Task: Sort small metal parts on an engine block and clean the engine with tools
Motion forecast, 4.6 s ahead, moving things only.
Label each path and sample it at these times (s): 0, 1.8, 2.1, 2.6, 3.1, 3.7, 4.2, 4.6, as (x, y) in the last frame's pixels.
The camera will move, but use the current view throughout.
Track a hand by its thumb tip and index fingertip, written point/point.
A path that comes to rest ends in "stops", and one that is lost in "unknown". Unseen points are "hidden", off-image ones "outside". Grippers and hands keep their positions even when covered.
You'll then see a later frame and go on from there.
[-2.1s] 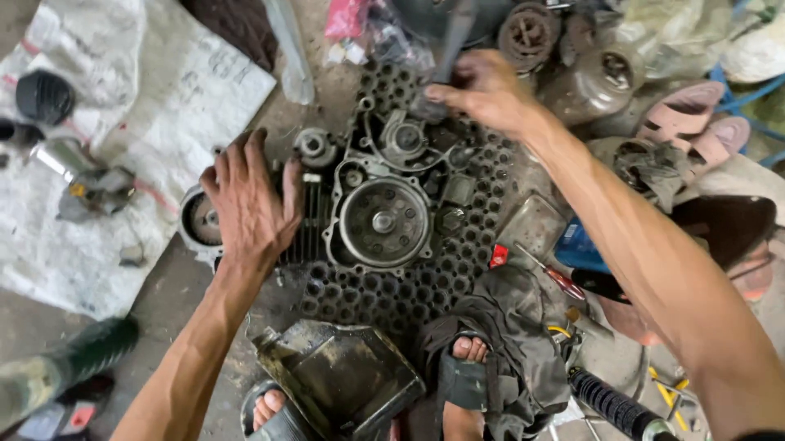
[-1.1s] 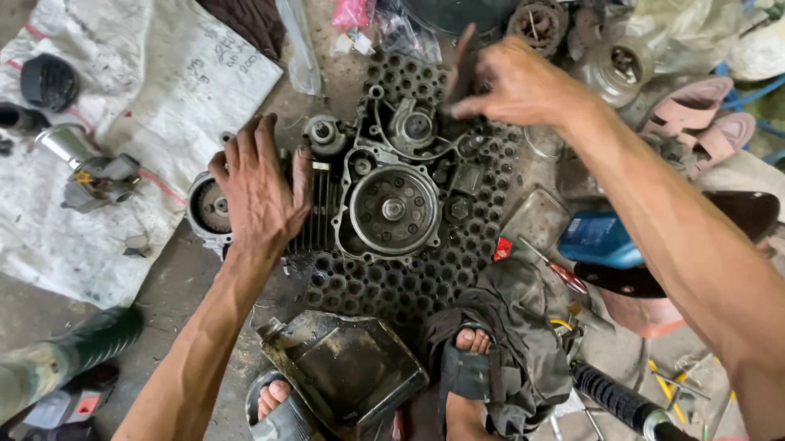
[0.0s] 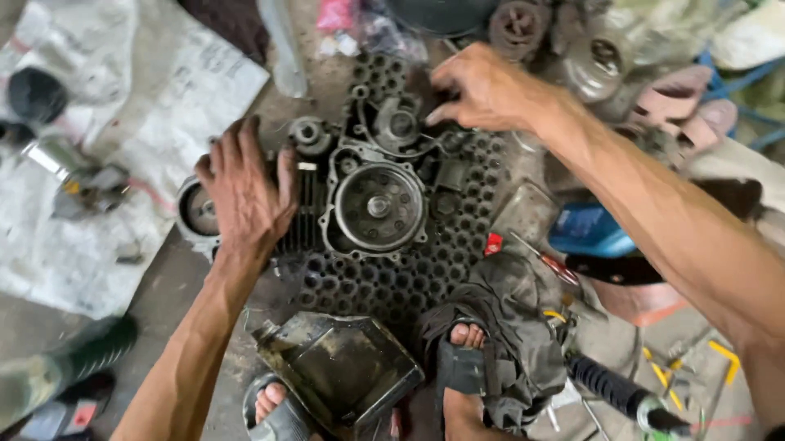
dark flat cleaning brush: (439, 88) (352, 398) (375, 385) (413, 117) (423, 126) (420, 141) (441, 122) (439, 129)
right hand: (425, 122)/(457, 100) (349, 420)/(351, 406) (370, 393)/(363, 379) (394, 142)/(397, 125) (414, 144)/(411, 132) (426, 148)/(418, 141) (439, 140)/(422, 145) (443, 136)/(432, 130)

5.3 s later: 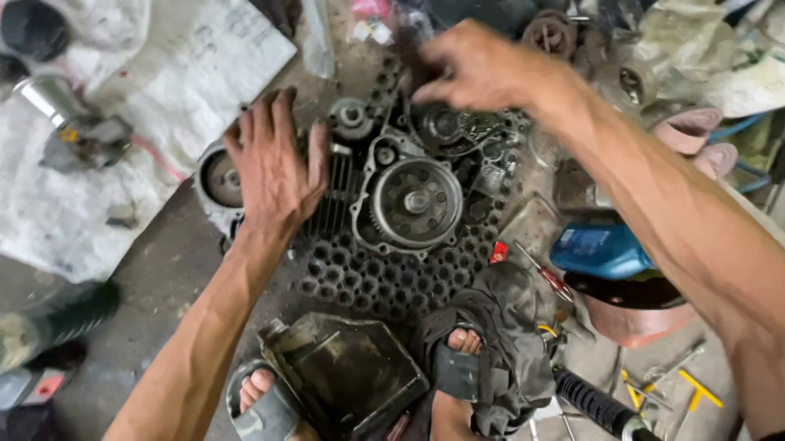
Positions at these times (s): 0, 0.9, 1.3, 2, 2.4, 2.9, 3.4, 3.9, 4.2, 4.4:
dark flat cleaning brush: (415, 64) (418, 57) (406, 61) (419, 64) (422, 73) (430, 66) (435, 90) (499, 50) stops
right hand: (416, 97)/(430, 82) (413, 103)/(420, 87) (409, 97)/(417, 89) (417, 93)/(448, 91) (421, 98)/(434, 92) (423, 106)/(428, 98) (429, 102)/(437, 91) (471, 75)/(486, 74) (474, 81)/(479, 72) (473, 77)/(485, 77)

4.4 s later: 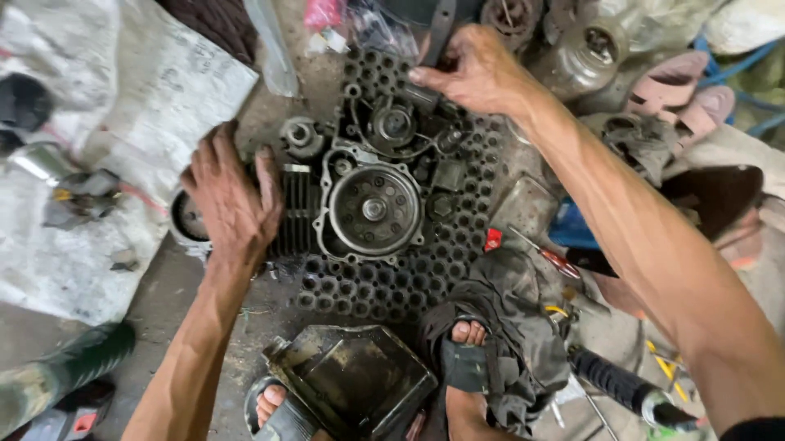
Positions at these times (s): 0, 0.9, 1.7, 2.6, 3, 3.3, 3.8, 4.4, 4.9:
dark flat cleaning brush: (434, 47) hidden (402, 351) (349, 386) (355, 398) (376, 371) (378, 113) (379, 121) (408, 134)
cut-open plastic oil jug tray: (352, 381) (352, 381) (327, 347) (338, 346) (342, 350) (337, 355) (338, 342) (348, 354) (355, 359)
left hand: (264, 151)/(236, 126) (234, 185)/(226, 159) (270, 316)/(269, 311) (285, 316)/(290, 309) (290, 326)/(291, 308) (283, 327)/(287, 311) (278, 320)/(283, 305) (285, 337)/(289, 322) (289, 348)/(291, 325)
right hand: (411, 74)/(425, 71) (554, 242)/(555, 243) (389, 356)/(385, 344) (339, 399)/(331, 382) (351, 409)/(337, 395) (371, 382)/(356, 374) (358, 137)/(358, 132) (356, 144)/(362, 134) (386, 150)/(381, 133)

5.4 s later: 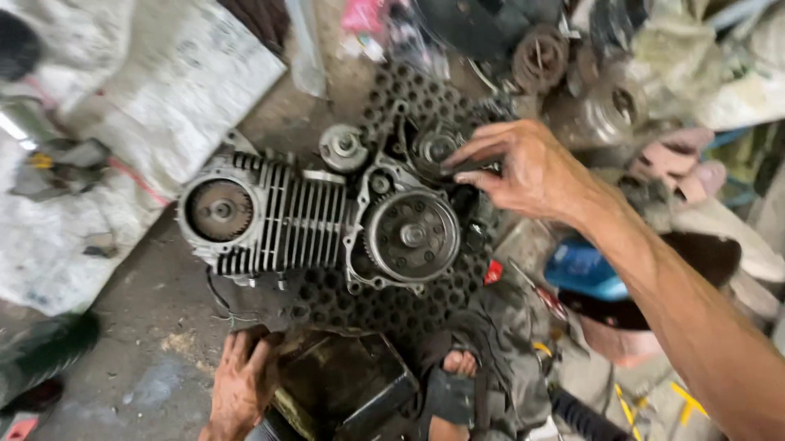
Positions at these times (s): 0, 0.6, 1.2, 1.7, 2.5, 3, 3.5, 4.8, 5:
dark flat cleaning brush: (476, 164) (469, 168) (388, 383) (374, 391) (591, 189) (585, 193) (557, 203) (564, 196) (507, 340)
cut-open plastic oil jug tray: (346, 383) (346, 388) (358, 363) (361, 372) (362, 375) (361, 377) (369, 383) (368, 386) (365, 378)
left hand: (271, 354)/(280, 337) (276, 355)/(282, 339) (310, 326)/(321, 316) (307, 334)/(321, 319) (295, 337)/(309, 322) (299, 340)/(309, 324) (305, 344)/(316, 327) stops
right hand: (453, 179)/(442, 163) (453, 185)/(443, 177) (388, 390)/(379, 381) (372, 404)/(365, 391) (547, 193)/(542, 187) (554, 202)/(560, 186) (533, 214)/(527, 202) (534, 203)/(537, 192) (479, 320)/(483, 334)

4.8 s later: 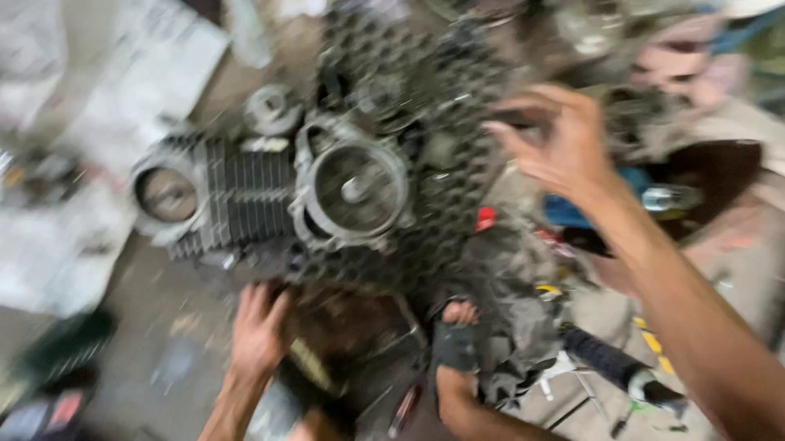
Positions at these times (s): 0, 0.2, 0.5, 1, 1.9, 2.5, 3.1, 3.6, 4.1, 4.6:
dark flat cleaning brush: (515, 119) (474, 282) (401, 326) (378, 357) (335, 358) (517, 122) (497, 62) (526, 52) (519, 122) (319, 345)
cut-open plastic oil jug tray: (353, 341) (349, 334) (341, 330) (333, 327) (342, 325) (356, 334) (360, 336) (358, 342) (347, 340) (252, 328)
left hand: (289, 301)/(297, 288) (291, 303)/(299, 289) (292, 304)/(302, 296) (300, 305)/(310, 294) (304, 299)/(315, 288) (299, 307)/(309, 291) (301, 314)/(311, 294) (295, 316)/(307, 297) (288, 314)/(294, 298) (178, 333)/(170, 292)
right hand: (482, 132)/(487, 119) (444, 265)/(450, 278) (396, 337)/(388, 322) (383, 365)/(359, 353) (339, 367)/(326, 357) (489, 126)/(498, 111) (468, 67)/(478, 63) (484, 66)/(505, 71) (481, 140)/(488, 129) (307, 358)/(296, 330)

